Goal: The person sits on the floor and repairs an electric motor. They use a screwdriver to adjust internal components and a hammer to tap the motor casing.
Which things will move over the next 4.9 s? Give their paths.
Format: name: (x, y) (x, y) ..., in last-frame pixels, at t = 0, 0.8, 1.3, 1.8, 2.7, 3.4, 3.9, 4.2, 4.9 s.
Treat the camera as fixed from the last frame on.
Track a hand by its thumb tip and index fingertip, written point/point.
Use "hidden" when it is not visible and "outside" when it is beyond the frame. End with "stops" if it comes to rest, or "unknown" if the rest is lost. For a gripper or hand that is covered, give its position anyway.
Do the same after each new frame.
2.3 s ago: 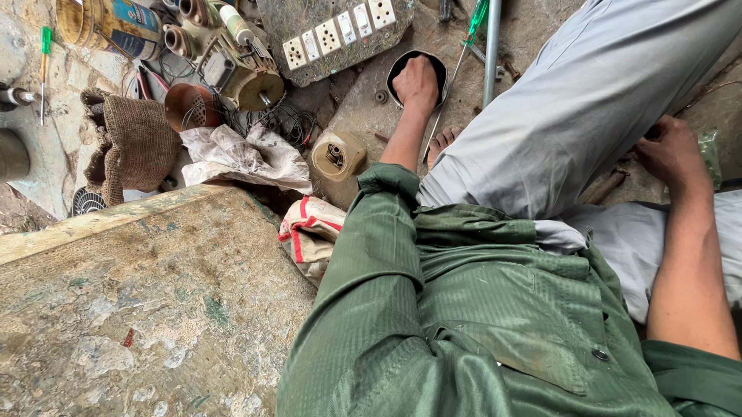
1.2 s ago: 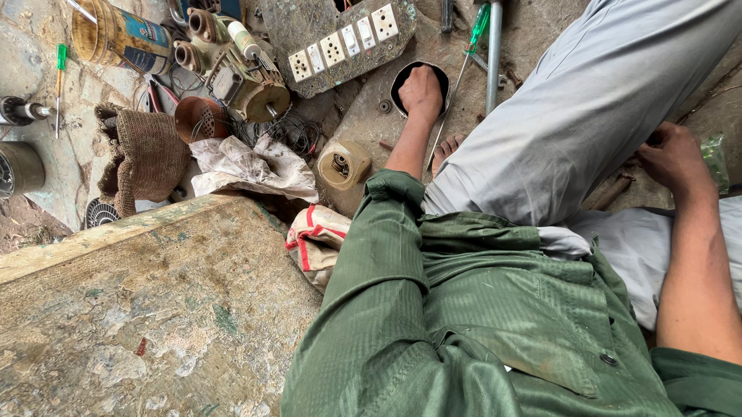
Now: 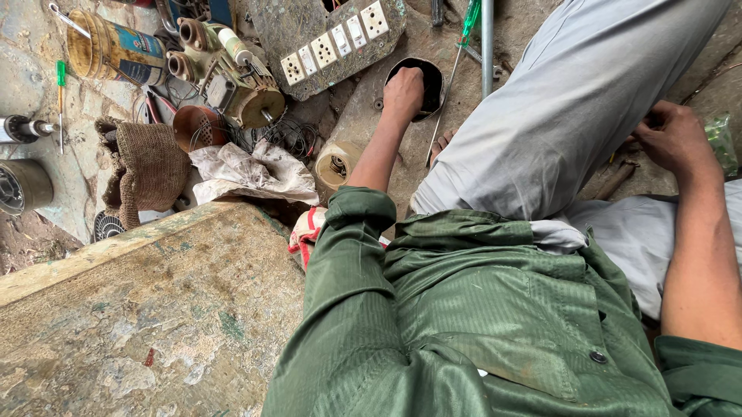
left hand: (415, 80)/(416, 85) (416, 84)/(418, 88) (416, 85)/(418, 88) (417, 84)/(418, 89) (418, 71)/(418, 78) (413, 70)/(416, 74) (415, 69)/(417, 76) (418, 69)/(419, 75) (553, 1)/outside
right hand: (631, 123)/(638, 119) (632, 126)/(635, 123) (632, 126)/(634, 123) (631, 129)/(639, 127) (625, 124)/(631, 126) (624, 124)/(633, 124) (620, 122)/(628, 123) (624, 124)/(630, 121) (603, 131)/(607, 120)

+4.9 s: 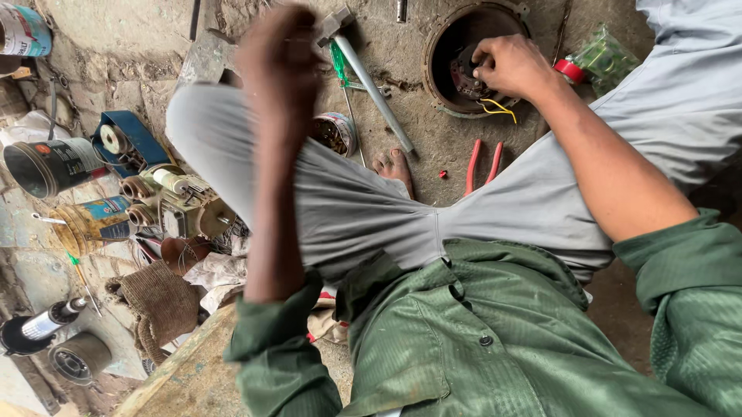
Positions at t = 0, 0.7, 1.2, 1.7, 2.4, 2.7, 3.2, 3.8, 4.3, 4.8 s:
left hand: (301, 49)/(307, 26) (416, 83)/(425, 77) (448, 80)/(449, 76) (459, 92)/(460, 88) (459, 78)/(458, 72) (454, 82)/(457, 71) (452, 84)/(458, 72) (450, 71)/(454, 59) (452, 71)/(455, 58) (456, 74)/(459, 59)
right hand: (479, 72)/(478, 60) (473, 60)/(469, 49) (470, 60)/(467, 41) (467, 51)/(466, 44) (469, 67)/(465, 60) stops

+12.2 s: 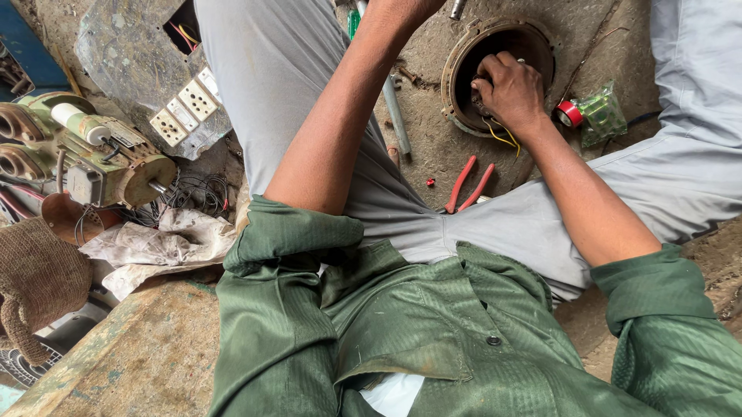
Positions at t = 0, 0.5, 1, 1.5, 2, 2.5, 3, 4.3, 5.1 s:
right hand: (471, 85)/(485, 76) (478, 83)/(483, 72) (478, 84)/(483, 71) (484, 90)/(483, 76) (486, 87)/(489, 74) (485, 86)/(487, 72) (487, 85)/(486, 72) (486, 88)/(487, 73) (477, 76)/(479, 69)

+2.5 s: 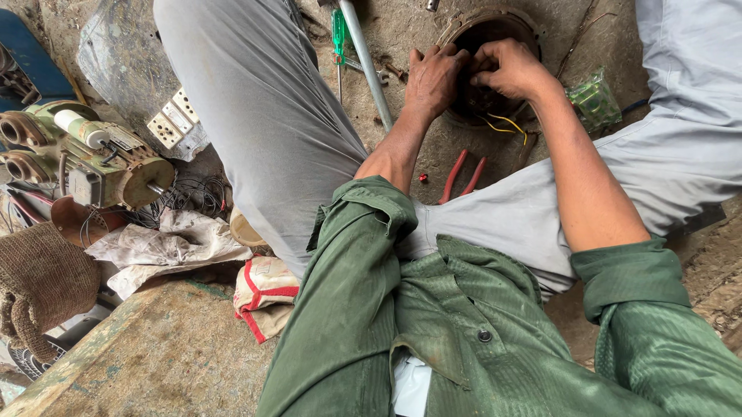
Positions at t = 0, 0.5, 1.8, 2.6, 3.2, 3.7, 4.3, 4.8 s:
left hand: (457, 75)/(465, 58) (464, 75)/(469, 59) (463, 85)/(462, 74) (464, 77)/(461, 73) (459, 82)/(464, 76) (458, 82)/(464, 73) (455, 81)/(456, 73) (457, 86)/(452, 82)
right hand: (474, 82)/(475, 68) (475, 80)/(475, 68) (475, 83)/(475, 69) (467, 73)/(467, 66) (469, 76)/(464, 70) (470, 76)/(460, 72) (464, 81)/(462, 69) (466, 77)/(467, 72)

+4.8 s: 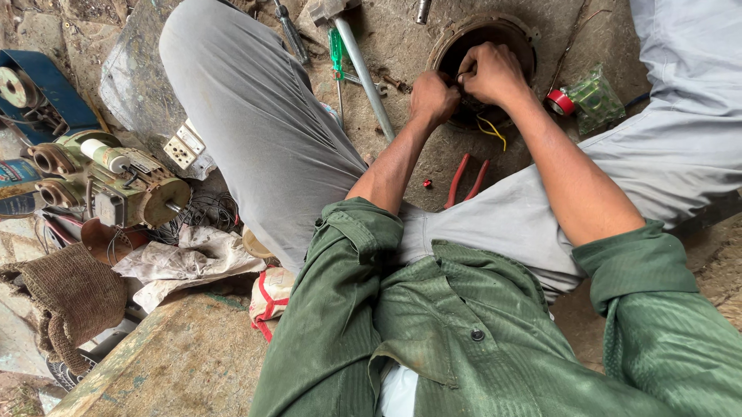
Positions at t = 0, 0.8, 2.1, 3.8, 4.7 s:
long green-handled screwdriver: (339, 81) (339, 81) (430, 64) hidden (471, 129)
left hand: (456, 88)/(452, 85) (398, 65)/(395, 66) (397, 44)/outside (392, 226)/(364, 202) (454, 128)/(477, 91)
right hand: (464, 78)/(466, 73) (462, 80)/(471, 71) (456, 73)/(456, 59) (275, 96)/(268, 78) (445, 94)/(441, 80)

